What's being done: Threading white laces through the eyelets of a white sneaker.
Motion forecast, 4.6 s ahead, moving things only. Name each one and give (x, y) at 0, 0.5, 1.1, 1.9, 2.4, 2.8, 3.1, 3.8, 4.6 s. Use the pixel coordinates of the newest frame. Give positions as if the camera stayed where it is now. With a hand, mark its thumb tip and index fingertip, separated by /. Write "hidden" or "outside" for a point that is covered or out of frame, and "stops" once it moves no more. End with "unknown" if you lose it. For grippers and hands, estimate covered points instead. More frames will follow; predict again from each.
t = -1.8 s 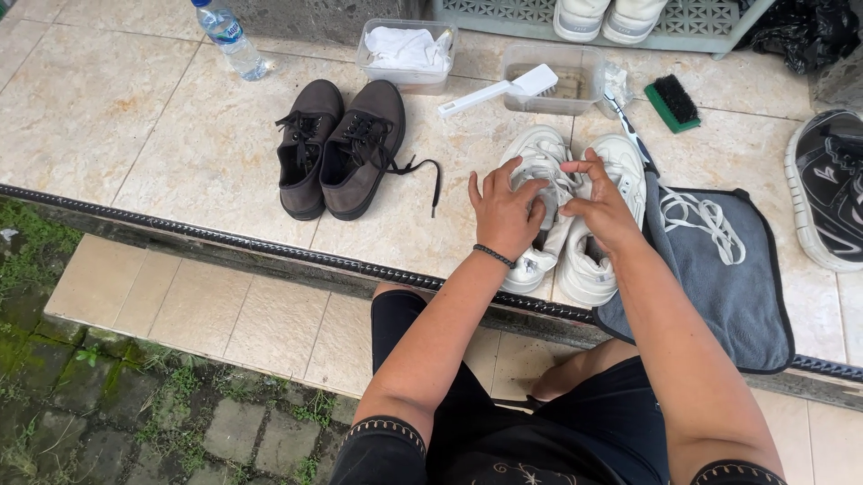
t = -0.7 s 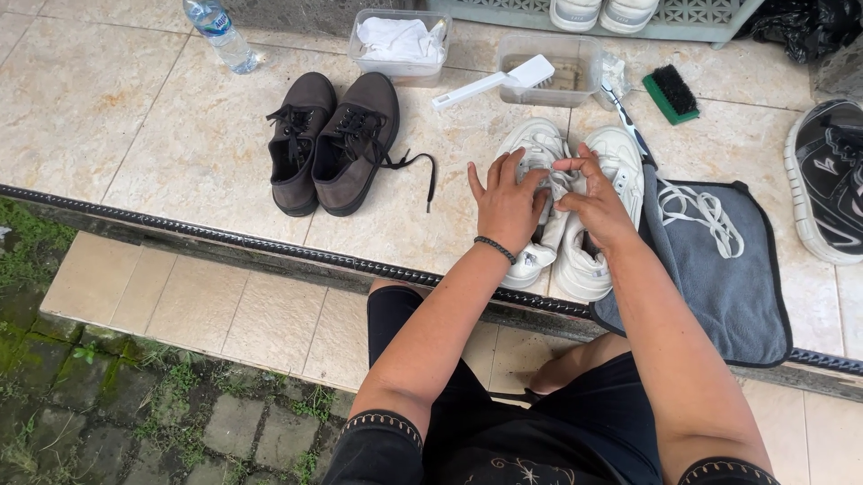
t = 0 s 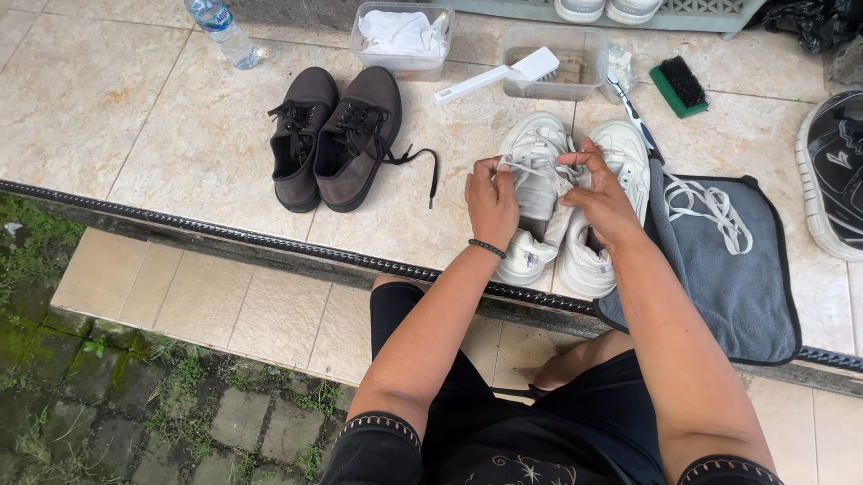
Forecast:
white shoelace: (527, 167) (547, 173) (518, 171) (541, 169) (519, 166) (532, 167) (522, 166) stops
left hand: (499, 166)/(501, 172) (546, 184)/(544, 172) (488, 169)/(486, 168) (537, 172)/(534, 174) (519, 168)/(478, 150) (526, 170)/(523, 174) (510, 175)/(471, 149) (507, 172)/(503, 171) (513, 180)/(505, 178)
right hand: (563, 202)/(559, 161) (564, 202)/(560, 161) (563, 203)/(558, 161) (563, 203)/(562, 159) (563, 203)/(561, 159) (562, 204)/(562, 160) (563, 203)/(561, 160) (567, 202)/(562, 161) (559, 180)/(559, 173)

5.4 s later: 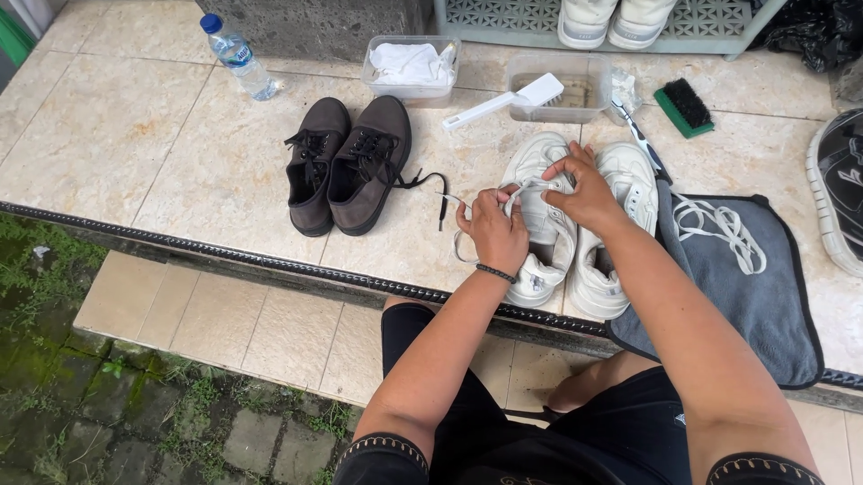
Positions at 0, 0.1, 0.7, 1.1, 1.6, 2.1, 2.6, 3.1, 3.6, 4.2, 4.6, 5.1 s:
white shoelace: (526, 187) (526, 187) (527, 188) (542, 176) (538, 185) (539, 185) (558, 180) (547, 189) (555, 170) (552, 182) (539, 187) (561, 172)
left hand: (515, 201)/(507, 205) (514, 202)/(506, 205) (519, 201)/(512, 204) (520, 200)/(512, 195) (521, 202)/(518, 192) (521, 200)/(523, 190) (520, 201)/(524, 188) (521, 201)/(529, 181) stops
right hand: (545, 196)/(544, 178) (546, 196)/(544, 179) (541, 193)/(539, 184) (574, 162)/(577, 164) (547, 179)/(548, 182) (541, 189)/(548, 170) (615, 152)/(607, 155) (536, 197)/(541, 182) (561, 172)/(563, 170) (540, 188)/(549, 175) (543, 192)/(543, 185) (592, 164)/(593, 166)

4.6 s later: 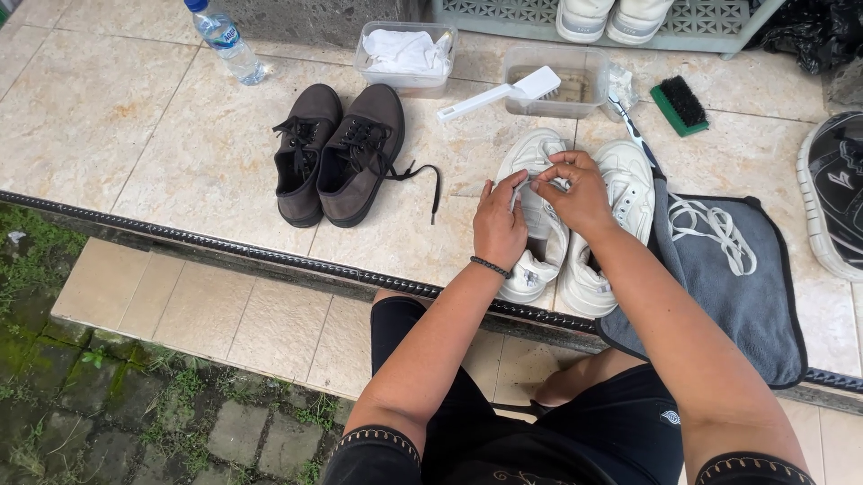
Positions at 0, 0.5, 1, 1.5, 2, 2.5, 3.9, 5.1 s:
white shoelace: (534, 181) (556, 166) (540, 183) (552, 182) (549, 167) (536, 183) (537, 188) (561, 167)
left hand: (516, 196)/(526, 174) (517, 197)/(525, 172) (517, 196)/(525, 174) (517, 196)/(524, 174) (515, 196)/(524, 174) (517, 198)/(523, 174) (515, 197)/(524, 180) (532, 184)/(539, 174)
right hand: (538, 185)/(538, 178) (588, 158)/(589, 160) (531, 189)/(537, 177) (541, 190)/(542, 185) (557, 178)/(557, 175) (531, 190)/(536, 185) (520, 214)/(534, 163) (577, 171)/(576, 169)

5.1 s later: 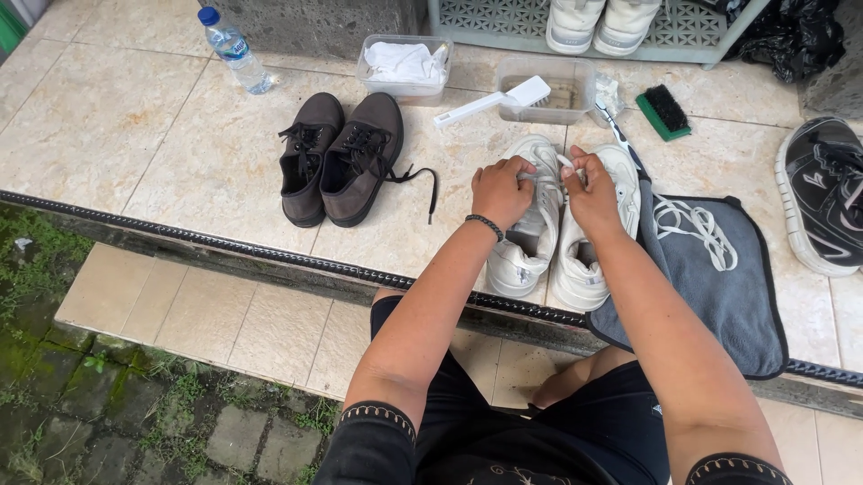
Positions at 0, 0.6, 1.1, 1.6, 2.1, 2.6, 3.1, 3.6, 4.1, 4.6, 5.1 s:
white shoelace: (553, 166) (546, 178) (541, 178) (544, 182) (538, 173) (541, 174) (542, 177) (518, 171) (542, 185) (496, 179) (536, 184)
left hand: (525, 182)/(532, 173) (527, 174)/(533, 173) (528, 191)/(527, 177) (534, 195)/(533, 186) (525, 175)/(523, 177) (534, 189)/(528, 171) (537, 185)/(533, 182) (488, 167)/(491, 168) (541, 193)/(534, 185) (465, 180)/(467, 170) (538, 191)/(533, 186)
right hand: (567, 170)/(567, 168) (559, 195)/(553, 181) (546, 184)/(553, 172) (570, 197)/(572, 170) (565, 197)/(569, 171) stops

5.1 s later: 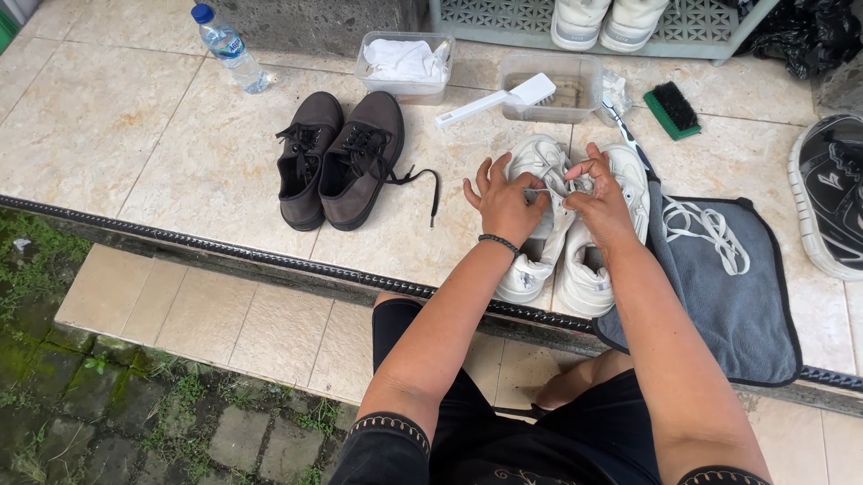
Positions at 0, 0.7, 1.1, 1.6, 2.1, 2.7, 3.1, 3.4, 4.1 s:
left hand: (542, 197)/(536, 192) (539, 197)/(535, 185) (547, 197)/(540, 192) (524, 182)/(521, 183) (548, 201)/(540, 190) (548, 197)/(543, 193) (526, 181)/(525, 185) (539, 189)/(529, 178) (546, 195)/(542, 195)

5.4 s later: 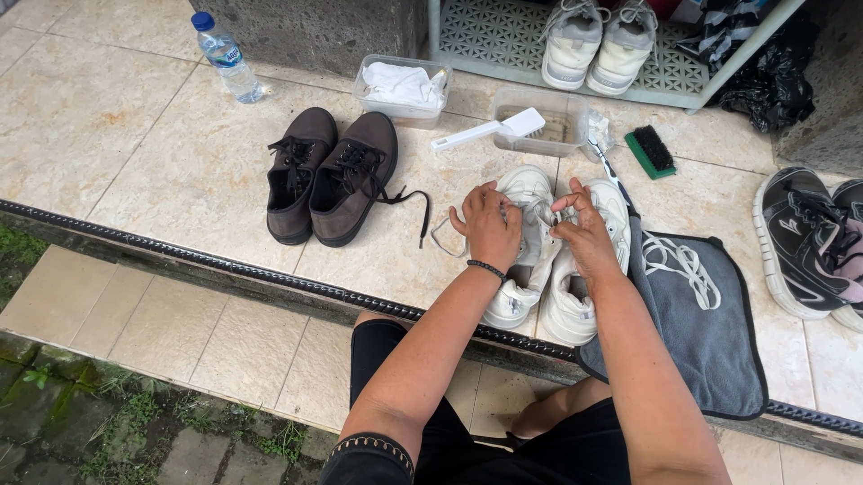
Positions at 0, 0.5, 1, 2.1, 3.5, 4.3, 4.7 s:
white shoelace: (523, 209) (525, 206) (527, 215) (534, 206) (539, 214) (539, 201) (538, 211)
left hand: (510, 208)/(507, 209) (523, 214)/(519, 208) (507, 216)/(501, 195) (518, 198)/(520, 199) (547, 227)/(546, 204) (523, 204)/(528, 207) (525, 204)/(542, 196)
right hand: (553, 232)/(554, 210) (551, 231)/(552, 210) (540, 218)/(541, 208) (536, 216)/(541, 194) (537, 225)/(534, 220) (533, 219)/(531, 190) (527, 233)/(530, 201)

